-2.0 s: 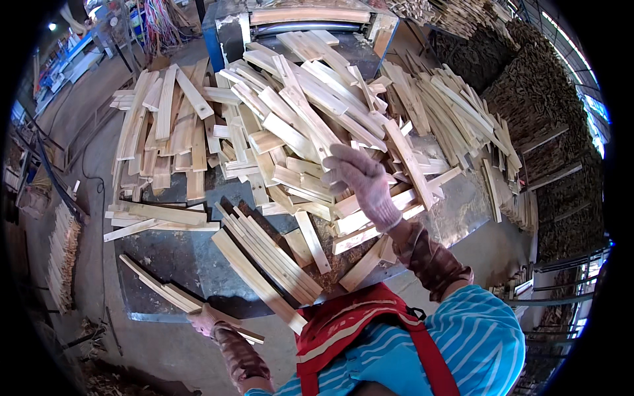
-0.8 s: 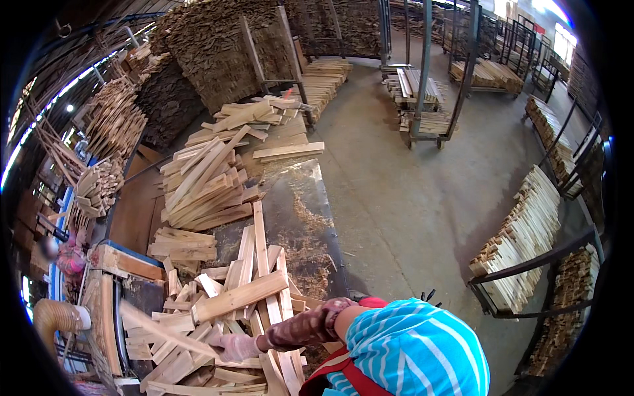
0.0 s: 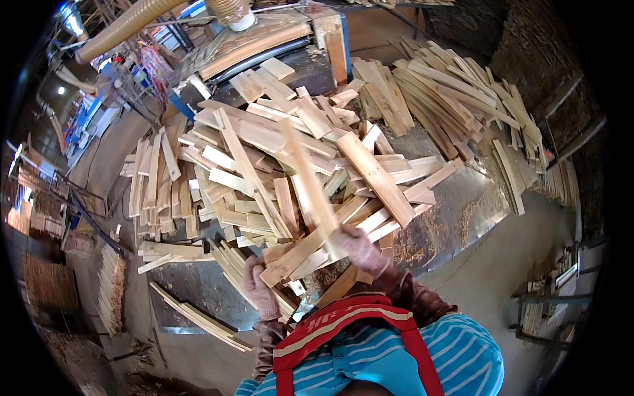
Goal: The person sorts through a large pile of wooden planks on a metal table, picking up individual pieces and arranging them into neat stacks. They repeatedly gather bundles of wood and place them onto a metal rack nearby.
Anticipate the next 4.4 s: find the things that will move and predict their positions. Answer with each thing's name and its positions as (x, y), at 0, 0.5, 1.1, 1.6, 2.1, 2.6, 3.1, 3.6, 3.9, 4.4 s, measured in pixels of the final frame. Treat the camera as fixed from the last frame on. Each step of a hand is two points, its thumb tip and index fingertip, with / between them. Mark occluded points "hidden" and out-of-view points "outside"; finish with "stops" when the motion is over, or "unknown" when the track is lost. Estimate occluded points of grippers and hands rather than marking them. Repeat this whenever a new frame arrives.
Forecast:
long pale wooden plank: (310, 186) (214, 256) (206, 240) (225, 166) (218, 160) (222, 160) (175, 190) (176, 309) (189, 313) (189, 318)
long narrow wooden plank: (250, 170) (250, 170) (229, 158) (223, 154) (220, 161) (229, 158) (179, 183) (183, 305) (198, 312) (197, 314)
thin tan wooden slat: hidden (258, 93) (258, 93) (258, 93) (258, 93) (260, 91) (199, 186) (193, 299) (204, 308) (213, 313)
long slender wooden strip: hidden hidden hidden hidden hidden hidden hidden (216, 169) (216, 169) (230, 157)
left hand: (257, 267)/(256, 258) (234, 259)/(238, 248) (208, 241)/(216, 236) (232, 179)/(236, 175) (223, 184)/(237, 185) (230, 172)/(240, 169) (218, 200)/(216, 195) (215, 308)/(208, 312) (224, 322)/(200, 323) (222, 321)/(197, 324)
right hand: (340, 225)/(328, 233) (261, 252)/(265, 253) (250, 190)/(247, 183) (233, 165)/(234, 160) (278, 123)/(278, 113) (281, 106)/(280, 94) (243, 232)/(227, 193) (267, 305)/(256, 293) (270, 285)/(264, 274) (279, 207)/(282, 181)

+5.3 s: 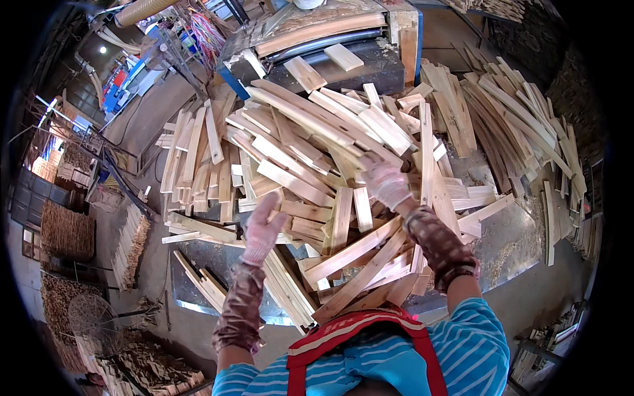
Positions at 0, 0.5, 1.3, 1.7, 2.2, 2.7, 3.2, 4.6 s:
long slender wooden strip: (309, 124) (334, 138) (415, 191) (254, 257) (212, 315) (215, 298) stops
short pale knotted plank: hidden hidden hidden hidden hidden (346, 234) (363, 219) (363, 237)
left hand: (285, 215)/(273, 194) (309, 147)/(300, 134) (237, 207)/(233, 189) (291, 290)/(266, 259) (226, 325)/(215, 319) (217, 300)/(219, 298) (245, 266)/(234, 253) (358, 294)/(348, 261)
right hand: (363, 171)/(364, 160) (395, 189)/(392, 179) (407, 245)/(411, 219) (299, 319)/(295, 279) (309, 269)/(306, 252) (347, 298)/(351, 286) (366, 245)/(372, 229) (348, 252)/(355, 247)

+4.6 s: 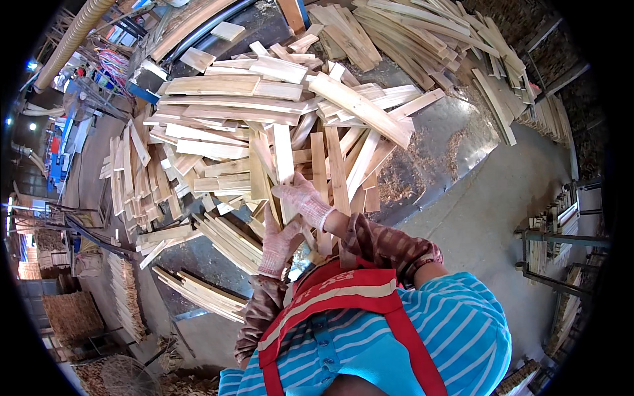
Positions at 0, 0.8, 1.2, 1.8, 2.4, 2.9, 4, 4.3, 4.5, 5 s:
short pale knotted plank: (284, 170) (297, 185) (311, 187) (270, 207) (200, 300) (201, 297) hidden hidden hidden hidden
small bunch of wooden slats: (269, 188) (285, 185) (294, 183) (242, 214) (193, 311) (196, 309) (196, 300) (189, 299) stops
brownish wooden plank: (339, 188) (343, 193) (336, 195) (294, 201) (228, 275) (213, 281) stops
pale flat wooden slat: (320, 188) (320, 188) (326, 200) (288, 169) (211, 265) (216, 271) (224, 279) hidden hidden hidden
long whitish wooden plank: (363, 166) (363, 166) (363, 166) (363, 166) (363, 166) (363, 166) (363, 166) (358, 195) (374, 196) (428, 180)
long tan knotted plank: hidden hidden hidden hidden hidden hidden (333, 200) (333, 200) (333, 200) (350, 185)
yellowish wooden plank: hidden hidden hidden hidden hidden hidden hidden (346, 158) (339, 160) (325, 181)
left hand: (298, 225)/(280, 199) (309, 218)/(305, 205) (312, 209)/(314, 203) (279, 240)/(274, 225) (222, 321)/(206, 322) (203, 309)/(207, 306) (189, 294)/(183, 298) (260, 214)/(256, 198) (335, 173)/(321, 151) (314, 207)/(305, 189)
right hand: (273, 188)/(284, 184) (330, 181)/(345, 150) (332, 191)/(326, 179) (303, 213)/(301, 190) (232, 279)/(227, 264) (216, 270)/(222, 266) (281, 229)/(278, 221) (350, 195)/(374, 172) (369, 192)/(379, 177) (420, 157)/(417, 159)

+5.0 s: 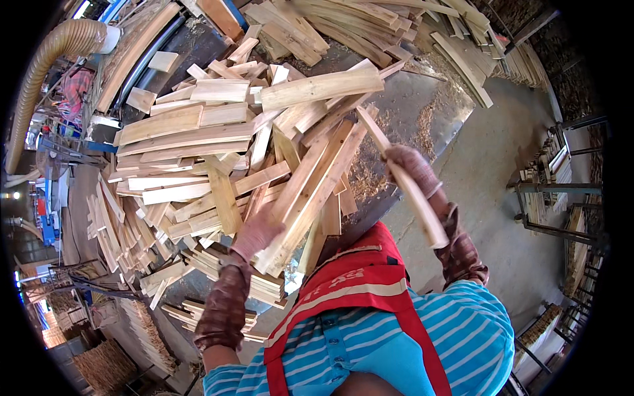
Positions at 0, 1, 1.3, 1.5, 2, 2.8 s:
long whitish wooden plank: (401, 176) (333, 197) (319, 213) (268, 163) (210, 162) (219, 174)
long tan knotted plank: (319, 196) (319, 218) (290, 237) (252, 206) (216, 190) (216, 190)
yellowish wooden plank: (293, 196) (310, 211) (280, 228) (229, 179) (187, 207) (219, 203)
left hand: (287, 228)/(275, 209) (312, 234)/(304, 216) (284, 265)/(275, 235) (252, 268)/(233, 238) (211, 224)/(198, 214) (264, 237)/(273, 230)
right hand: (388, 154)/(384, 157) (318, 201)/(320, 206) (305, 226)/(310, 225) (275, 215)/(266, 206) (228, 172)/(237, 172) (242, 191)/(246, 178)

